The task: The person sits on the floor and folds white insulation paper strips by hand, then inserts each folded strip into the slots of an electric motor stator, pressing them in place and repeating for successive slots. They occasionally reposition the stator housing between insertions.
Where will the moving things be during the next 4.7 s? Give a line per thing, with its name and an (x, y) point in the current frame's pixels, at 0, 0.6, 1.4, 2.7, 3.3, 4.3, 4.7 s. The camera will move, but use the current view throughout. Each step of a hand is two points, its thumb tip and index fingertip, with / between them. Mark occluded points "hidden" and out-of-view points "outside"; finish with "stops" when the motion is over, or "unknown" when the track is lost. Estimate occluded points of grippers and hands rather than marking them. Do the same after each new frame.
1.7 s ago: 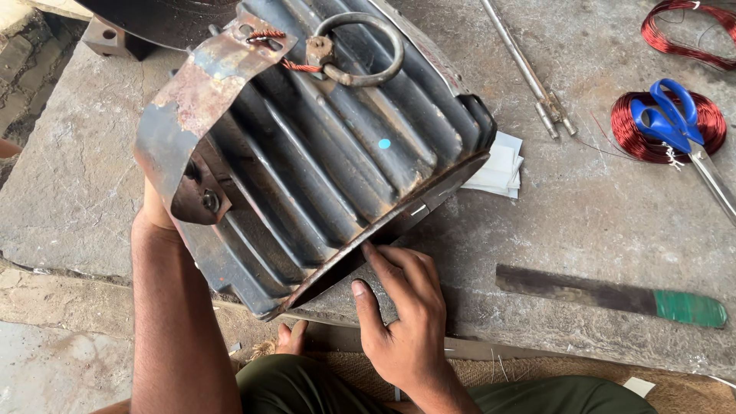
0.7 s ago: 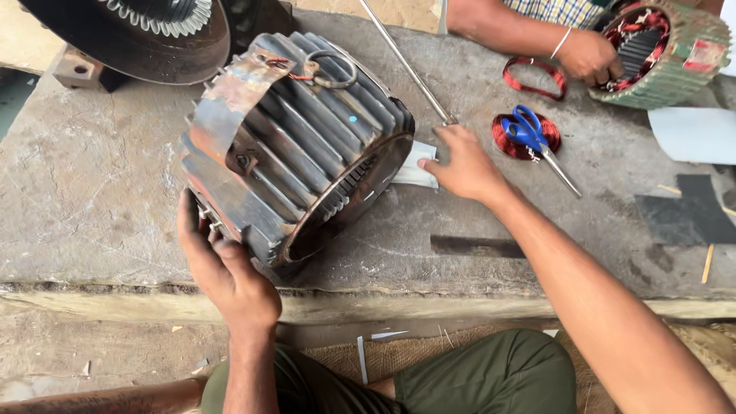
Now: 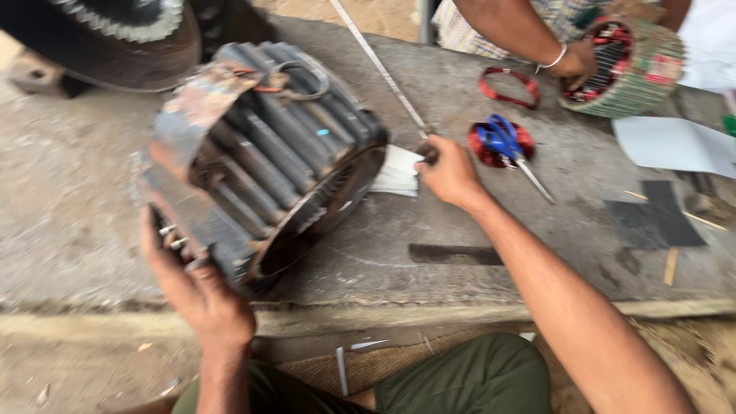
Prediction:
white insulation paper strip: hidden (407, 154) (445, 320) (418, 369) (420, 382) (432, 392) (430, 389)
left hand: (197, 262)/(141, 210) (188, 261)/(140, 203) (355, 344)/(347, 312) (420, 340)/(419, 325) (421, 346)/(425, 335) (422, 372)/(426, 347) (420, 368)/(422, 345)
right hand: (399, 155)/(400, 139) (412, 143)/(408, 129) (449, 285)/(437, 269) (432, 343)/(435, 328) (439, 352)/(445, 342) (449, 363)/(457, 353) (448, 359)/(456, 349)

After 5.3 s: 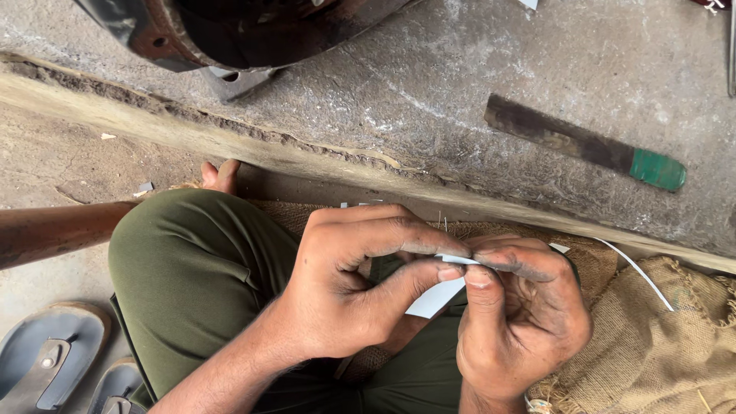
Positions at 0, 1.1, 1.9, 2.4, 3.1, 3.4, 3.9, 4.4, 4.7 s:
white insulation paper strip: (437, 293) (432, 274) (430, 255) (424, 273) (415, 250) (422, 252) (405, 239) (403, 243) (405, 262)
left hand: (440, 271)/(455, 247) (426, 265)/(439, 241) (432, 264)/(437, 240) (428, 250)/(438, 236) (429, 228)/(428, 216) (433, 240)/(435, 225) (431, 244)/(429, 222) (433, 246)/(426, 222) (436, 268)/(432, 236)
right hand: (480, 262)/(494, 262) (465, 262)/(472, 260) (458, 258)/(475, 257) (464, 262)/(468, 251) (448, 228)/(453, 223) (479, 239)/(470, 228) (456, 228)/(462, 224) (454, 223)/(462, 218) (473, 248)/(475, 234)

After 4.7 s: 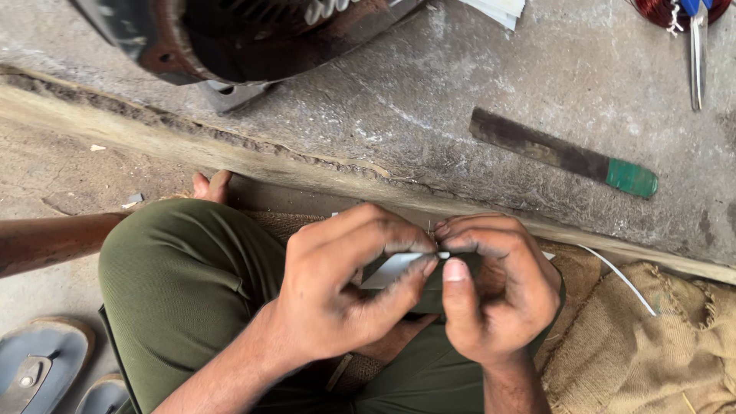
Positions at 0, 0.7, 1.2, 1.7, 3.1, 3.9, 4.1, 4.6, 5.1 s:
white insulation paper strip: (394, 268) (393, 279) (381, 283) (414, 264) (406, 273) (418, 262) (412, 266) (422, 248) (421, 250)
left hand: (423, 272)/(419, 242) (433, 282)/(422, 248) (421, 279)/(426, 254) (409, 254)/(417, 238) (409, 261)/(414, 237) (416, 256)/(419, 227) (410, 244)/(415, 231) (416, 250)/(420, 224) (413, 254)/(420, 235)
right hand: (458, 254)/(460, 241) (450, 251)/(459, 243) (443, 260)/(459, 249) (469, 254)/(459, 240) (444, 253)/(450, 245) (449, 244)/(464, 242) (444, 245)/(462, 243) (443, 245)/(456, 240) (462, 249)/(453, 240)

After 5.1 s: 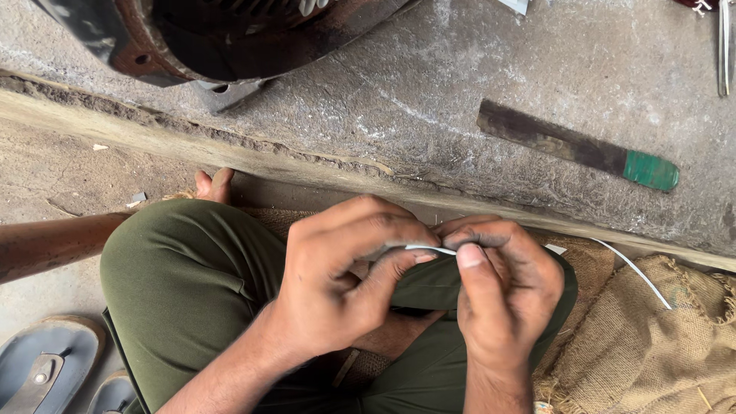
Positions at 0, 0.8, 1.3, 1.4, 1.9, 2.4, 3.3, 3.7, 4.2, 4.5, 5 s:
white insulation paper strip: (425, 250) (429, 249) (430, 250) (430, 251) (417, 245) (421, 248) (411, 251) (403, 244) (428, 277) (414, 268) (421, 272)
left hand: (416, 255)/(424, 236) (419, 263)/(426, 238) (423, 263)/(428, 240) (423, 265)/(429, 239) (412, 259)/(418, 230) (417, 259)/(425, 235) (418, 244)/(420, 225) (396, 234)/(401, 219) (421, 261)/(423, 237) (417, 244)/(420, 227) (421, 250)/(430, 234)
right hand: (468, 248)/(459, 239) (459, 243)/(462, 238) (460, 243)/(461, 238) (459, 243)/(460, 238) (472, 247)/(467, 235) (463, 243)/(464, 235) (439, 256)/(445, 236) (394, 266)/(401, 249) (432, 248)/(435, 224) (427, 249)/(430, 239) (437, 257)/(450, 237)

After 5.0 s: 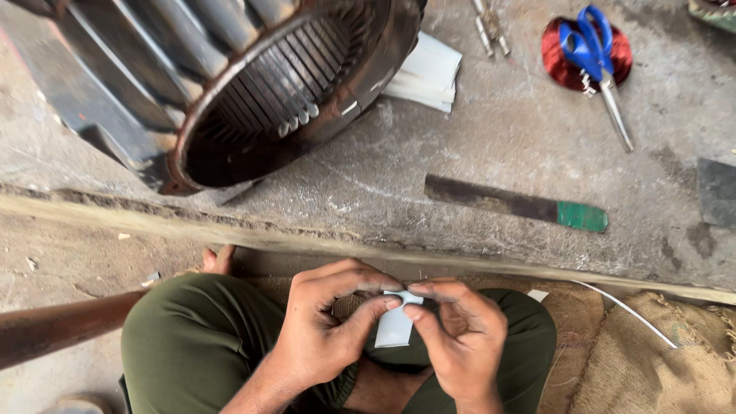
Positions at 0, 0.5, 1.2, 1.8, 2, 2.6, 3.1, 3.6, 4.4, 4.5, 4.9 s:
white insulation paper strip: (396, 321) (392, 330) (398, 338) (397, 326) (398, 329) (403, 331) (401, 328) (391, 312) (405, 312) stops
right hand: (413, 308)/(420, 289) (413, 301)/(422, 298) (420, 308)/(427, 300) (415, 307)/(423, 291) (417, 305)/(426, 291) (423, 303)/(432, 294) (426, 305)/(435, 290) (424, 301)/(429, 288) (428, 297)/(439, 298) stops

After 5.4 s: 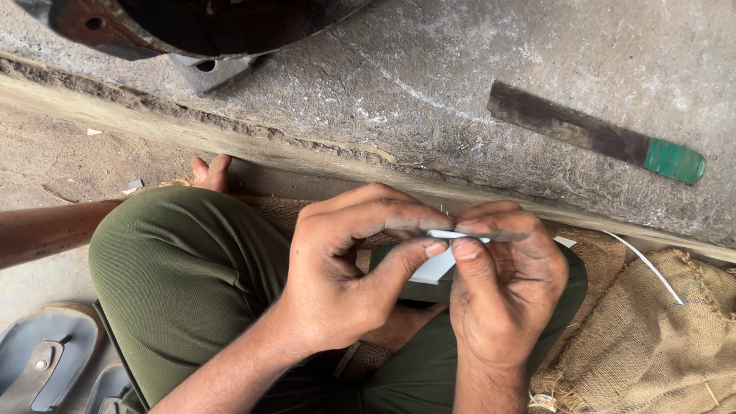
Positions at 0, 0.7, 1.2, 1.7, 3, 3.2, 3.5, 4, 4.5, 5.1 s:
white insulation paper strip: (437, 262) (434, 269) (434, 266) (437, 258) (428, 246) (429, 242) (430, 247) (441, 267) (460, 256) (433, 76)
left hand: (435, 247)/(443, 224) (426, 254)/(434, 234) (429, 248)/(436, 228) (430, 251)/(438, 225) (421, 241)/(426, 227) (420, 235)/(430, 220) (420, 235)/(430, 217) (443, 286)/(442, 257) (457, 275)/(468, 264) (437, 158)/(466, 127)
right hand: (460, 239)/(471, 237) (453, 245)/(468, 248) (457, 240)/(470, 240) (463, 240)/(472, 238) (450, 236)/(458, 234) (453, 235)/(461, 229) (446, 245)/(468, 221) (454, 267)/(471, 264) (462, 266)/(472, 244) (504, 114)/(520, 71)

